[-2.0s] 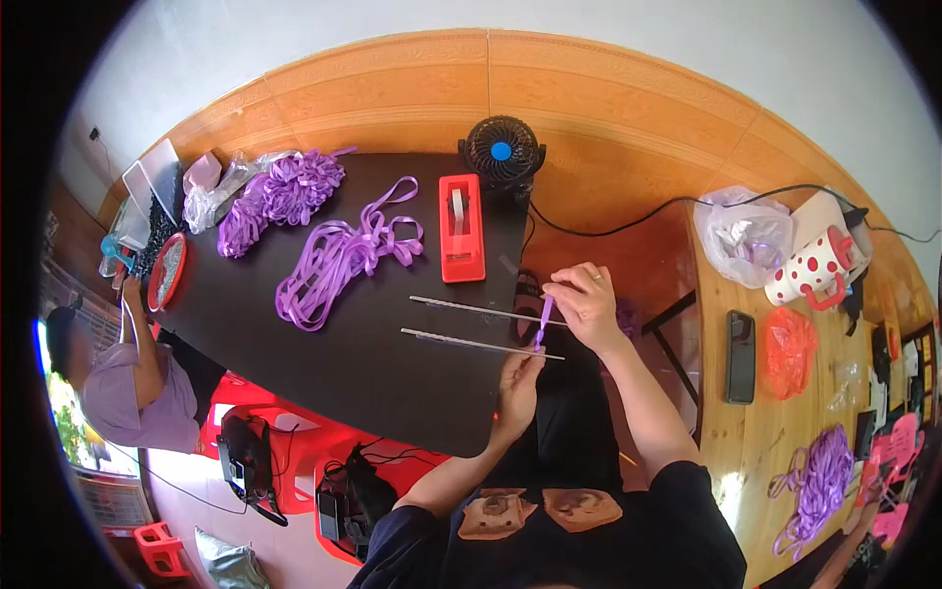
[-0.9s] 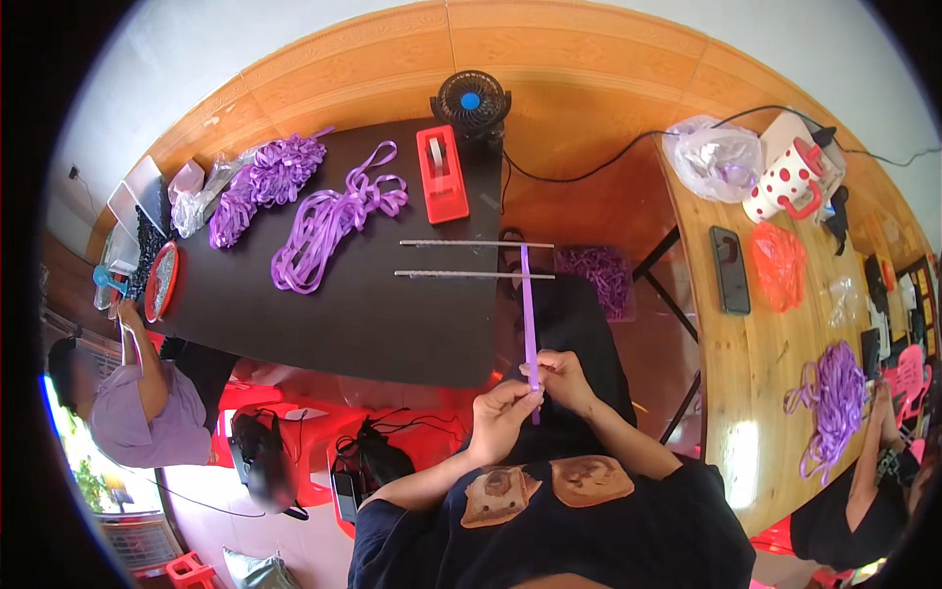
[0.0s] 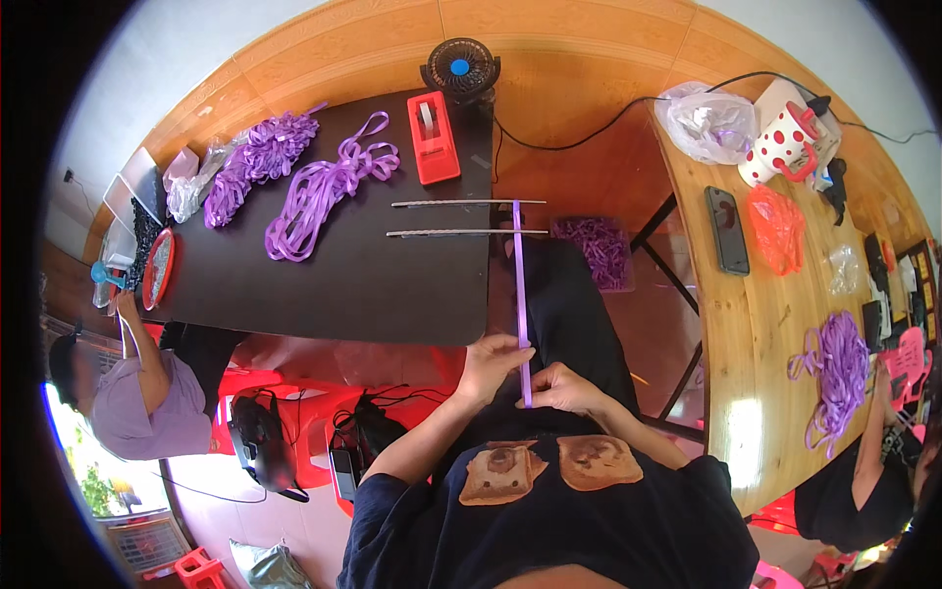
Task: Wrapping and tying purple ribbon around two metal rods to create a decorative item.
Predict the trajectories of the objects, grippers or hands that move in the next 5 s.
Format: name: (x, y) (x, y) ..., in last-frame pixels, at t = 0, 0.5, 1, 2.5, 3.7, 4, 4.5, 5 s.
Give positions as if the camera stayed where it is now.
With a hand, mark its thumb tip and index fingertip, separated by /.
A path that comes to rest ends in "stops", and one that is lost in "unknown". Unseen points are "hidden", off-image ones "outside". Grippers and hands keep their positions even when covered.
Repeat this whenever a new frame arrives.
purple ribbon loop: (521, 302) (524, 305) (524, 298) (522, 241) (518, 265) (520, 265) (519, 203) (520, 228)
left hand: (529, 351)/(527, 345) (535, 362)/(536, 360) (535, 371)/(536, 363) (521, 234)/(525, 226) (519, 333)/(530, 344) (525, 343)/(533, 346) (536, 294)/(529, 278) (519, 234)/(506, 215)
right hand: (521, 406)/(526, 406) (564, 291)/(564, 275) (527, 307)/(520, 296) (517, 246)/(510, 248) (534, 310)/(524, 292) (529, 314)/(522, 301) (518, 175)/(521, 176) (515, 210)/(517, 216)

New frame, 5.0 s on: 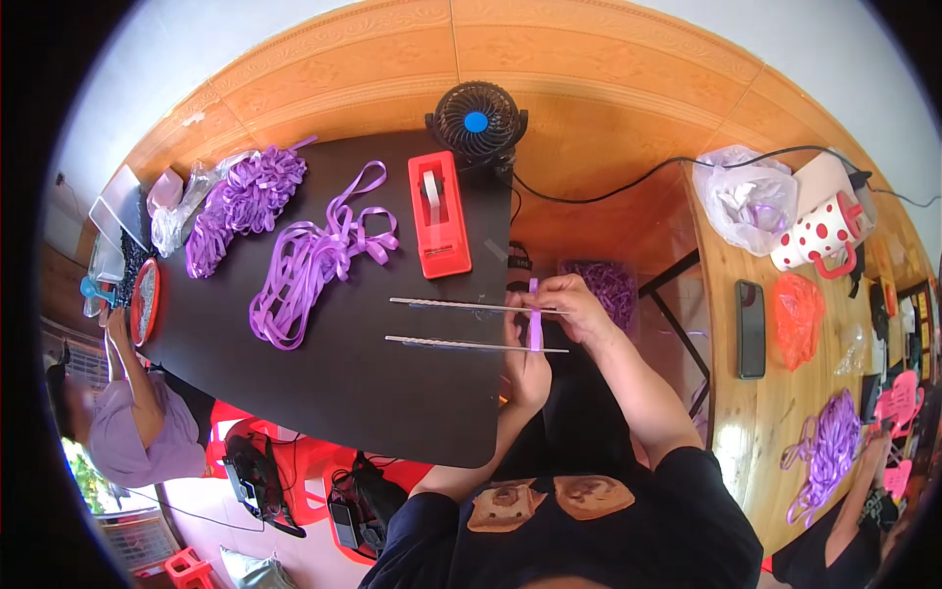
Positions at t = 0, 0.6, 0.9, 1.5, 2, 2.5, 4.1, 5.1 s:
left hand: (533, 324)/(519, 298) (530, 336)/(528, 316) (528, 336)/(522, 318) (496, 333)/(526, 350) (496, 328)/(541, 336) (498, 333)/(544, 336) (503, 335)/(545, 337) (501, 345)/(537, 347)
right hand: (531, 296)/(532, 302) (546, 356)/(541, 332) (534, 355)/(526, 347) (530, 354)/(524, 363) (536, 362)/(528, 369) (476, 231)/(476, 237) (545, 297)/(546, 302) (537, 330)/(552, 329)

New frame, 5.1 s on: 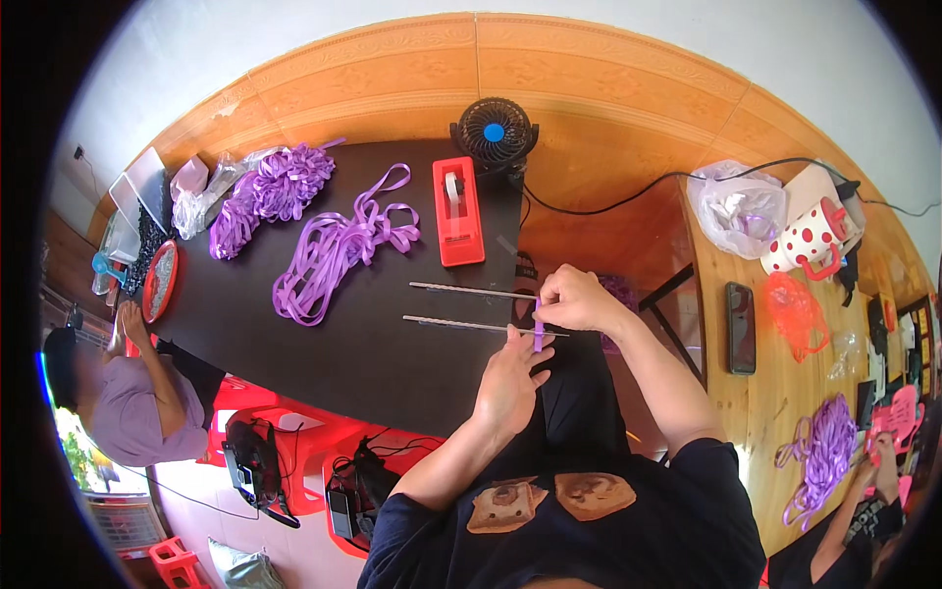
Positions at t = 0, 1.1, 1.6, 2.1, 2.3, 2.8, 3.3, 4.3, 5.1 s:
left hand: (508, 330)/(540, 335) (511, 332)/(541, 339) (509, 338)/(543, 338) (512, 333)/(544, 336) (514, 333)/(544, 333) (515, 334)/(543, 333) (513, 339)/(536, 338) (508, 333)/(544, 334) (535, 399)/(555, 387)
right hand: (541, 321)/(554, 320) (549, 321)/(541, 319) (531, 322)/(523, 322) (550, 316)/(547, 278) (545, 314)/(548, 276) (542, 318)/(541, 278) (573, 282)/(524, 270) (564, 307)/(535, 276) (642, 349)/(639, 345)

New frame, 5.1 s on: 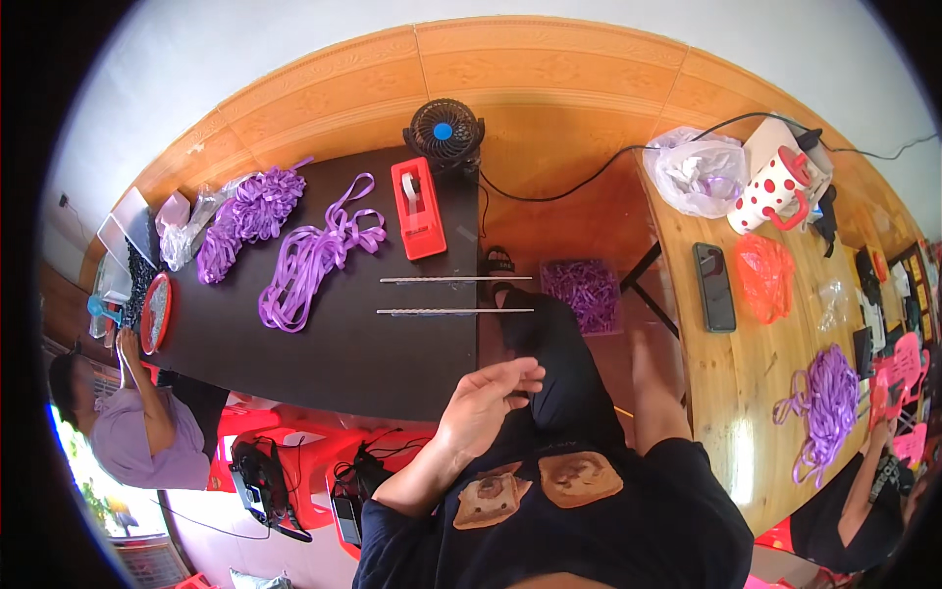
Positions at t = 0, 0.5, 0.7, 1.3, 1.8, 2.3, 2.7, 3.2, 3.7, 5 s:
purple ribbon loop: hidden hidden hidden (318, 231) (298, 193) (243, 136) (302, 197) (400, 286) (552, 273) (568, 334)
loose pile of purple ribbons: (315, 255) (315, 255) (315, 255) (315, 255) (315, 255) (333, 229) (312, 313) (362, 247) (330, 248) (343, 248)
left hand: (516, 372)/(536, 360) (346, 281)/(344, 277) (356, 237)/(363, 214) (314, 204)/(311, 211) (268, 116)/(288, 113) (136, 75)/(142, 56) (399, 214)/(420, 190) (334, 307)/(338, 276) (290, 243)/(291, 239) (566, 342)/(570, 337)
right hand: (635, 329)/(631, 325) (623, 367)/(617, 368) (609, 326)/(606, 321) (606, 324)/(604, 321) (597, 307)/(595, 303) (541, 287)/(537, 278) (449, 269)/(448, 194) (471, 250)/(450, 244) (642, 222)/(617, 206) (585, 313)/(576, 301)

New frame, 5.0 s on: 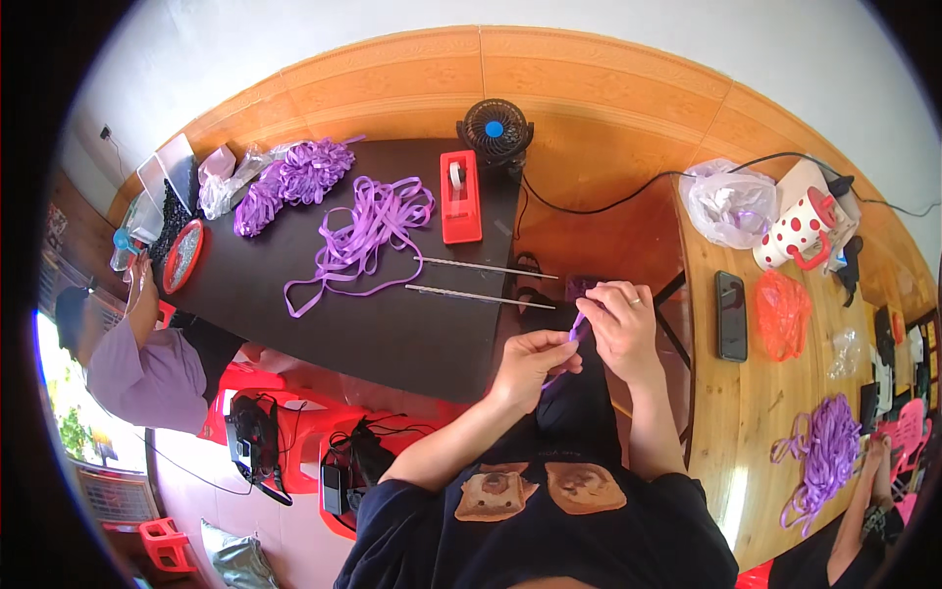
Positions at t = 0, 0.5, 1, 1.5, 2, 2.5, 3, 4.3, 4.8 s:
purple ribbon loop: (574, 336) (551, 303) (531, 292) (534, 328) (520, 348) (519, 361) (522, 360) (523, 350) (521, 345)
left hand: (571, 343)/(575, 340) (547, 322)/(550, 314) (528, 313)/(529, 306) (539, 377)/(541, 375) (507, 422)/(520, 420) (505, 410)/(506, 400) (515, 397)/(516, 390) (518, 398)/(517, 395) (509, 401)/(516, 393)
right hand: (592, 317)/(584, 303) (561, 276)/(553, 265) (536, 277)/(530, 267) (528, 346)/(523, 340) (509, 417)/(509, 427) (501, 452)/(502, 453) (507, 449)/(508, 446) (532, 360)/(526, 342) (523, 374)/(519, 361)

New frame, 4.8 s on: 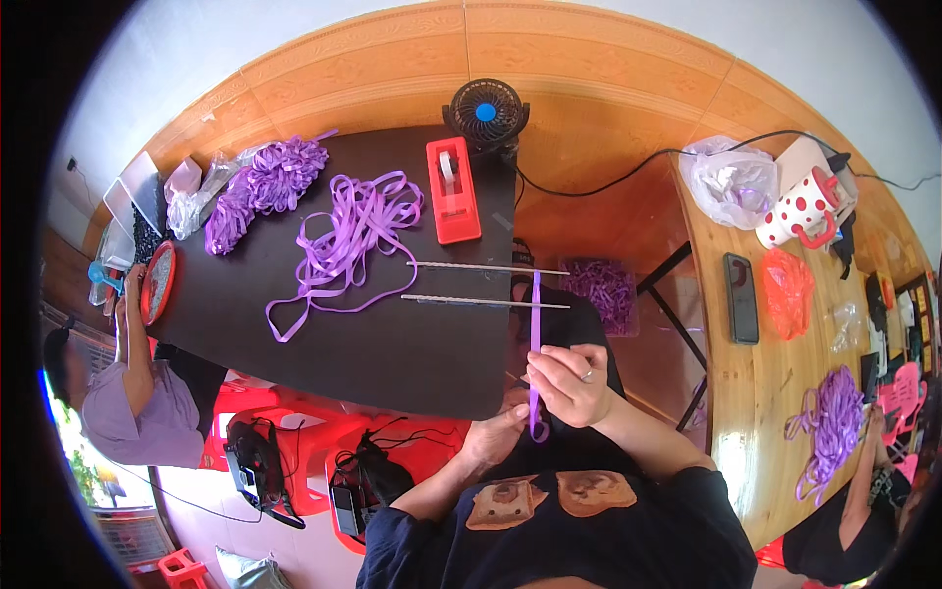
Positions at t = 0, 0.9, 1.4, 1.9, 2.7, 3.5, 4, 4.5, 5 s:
purple ribbon loop: (536, 350) (535, 271) (533, 299) (534, 327) (532, 330) (535, 330) (539, 282) (536, 290) (534, 292)
left hand: (525, 409)/(530, 398) (542, 307)/(524, 282) (534, 317)/(544, 314) (534, 355)/(546, 353) (530, 385)/(527, 380) (534, 406)/(536, 405) (549, 361)/(543, 342) (534, 297)/(519, 275) (537, 318)/(548, 312)
right hand: (540, 381)/(536, 369) (533, 265)/(529, 271) (535, 345)/(525, 351) (559, 406)/(555, 395) (536, 426)/(528, 397) (542, 389)/(535, 377) (552, 260)/(551, 256) (534, 273)/(533, 277) (561, 327)/(552, 313)

